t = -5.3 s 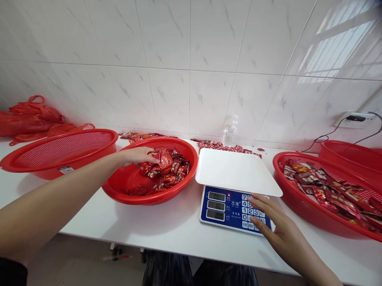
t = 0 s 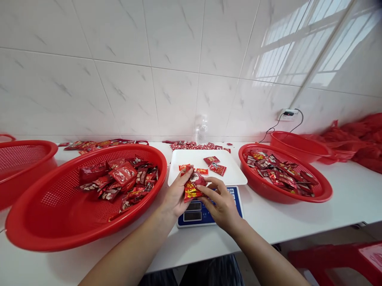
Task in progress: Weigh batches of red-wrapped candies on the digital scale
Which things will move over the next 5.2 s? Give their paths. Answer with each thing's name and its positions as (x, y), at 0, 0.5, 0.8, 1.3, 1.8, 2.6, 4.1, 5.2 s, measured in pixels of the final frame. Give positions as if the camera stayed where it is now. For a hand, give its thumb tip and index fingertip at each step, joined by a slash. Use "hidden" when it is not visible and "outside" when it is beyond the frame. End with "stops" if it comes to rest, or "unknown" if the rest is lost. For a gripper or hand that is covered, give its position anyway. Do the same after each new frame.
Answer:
large red and gold candy packet: (191, 191) (203, 171) (202, 152) (195, 160) stops
dark red candy with white pattern: (198, 180) (178, 175) (179, 179) (178, 176) (179, 177) (198, 183) (224, 165) (217, 168)
small red candy packet: hidden hidden hidden hidden hidden (190, 181) (175, 173) (177, 173)
left hand: (192, 171)/(192, 169) (177, 168)/(174, 164) (178, 170)/(177, 164) (175, 168)/(174, 163) (176, 168)/(177, 164) (194, 185)/(198, 177) (179, 179)/(172, 168) (181, 180)/(176, 168)
right hand: (203, 197)/(197, 187) (217, 173)/(214, 170) (211, 155)/(207, 151) (219, 172)/(215, 168) (201, 164)/(199, 164) (205, 195)/(200, 190) (232, 169)/(226, 163) (230, 165)/(224, 159)

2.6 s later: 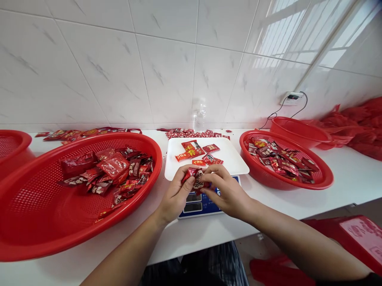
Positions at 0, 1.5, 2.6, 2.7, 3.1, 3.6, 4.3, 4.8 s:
dark red candy with white pattern: (199, 180) (225, 156) (220, 160) stops
small red candy packet: (189, 175) (171, 166) (173, 166) (175, 166) (192, 173) (193, 176) (191, 170) (191, 170)
left hand: (192, 179)/(197, 170) (175, 173)/(166, 161) (178, 173)/(171, 160) (178, 173)/(175, 160) (192, 179)/(193, 171) (194, 180)/(197, 173) (179, 173)/(173, 159) (178, 172)/(174, 159)
right hand: (205, 189)/(200, 184) (232, 159)/(227, 152) (231, 155)/(225, 148) (229, 157)/(223, 150) (206, 176)/(200, 166) (200, 175)/(197, 175) (219, 157)/(215, 153) (225, 167)/(220, 167)

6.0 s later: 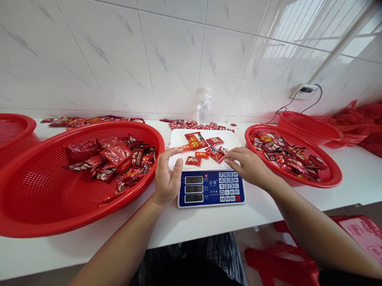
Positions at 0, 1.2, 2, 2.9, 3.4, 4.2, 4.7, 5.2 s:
dark red candy with white pattern: (223, 151) (232, 148) hidden hidden hidden hidden hidden hidden
right hand: (227, 161)/(223, 161) (238, 149)/(235, 148) (255, 149)/(252, 144) (221, 158)/(217, 154) (191, 164)/(195, 159) (264, 152)/(265, 144) (233, 160)/(229, 150) (222, 162)/(217, 152)

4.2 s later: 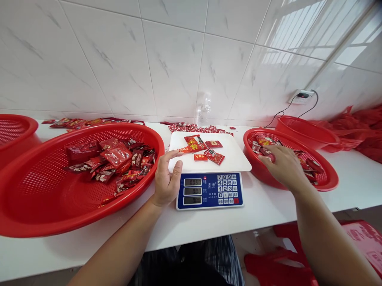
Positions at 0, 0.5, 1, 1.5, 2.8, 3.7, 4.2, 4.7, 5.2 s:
large red and gold candy packet: (196, 143) (196, 143) (196, 143) (196, 143) (196, 143) (196, 143) (196, 143) (198, 145) (233, 151)
right hand: (262, 155)/(263, 147) (231, 163)/(228, 153) (221, 164)/(217, 155) (230, 159)/(227, 152) (215, 155)/(210, 154) (214, 154)/(209, 154) (195, 166)/(194, 145) (198, 147)/(199, 151) (268, 134)/(267, 134)

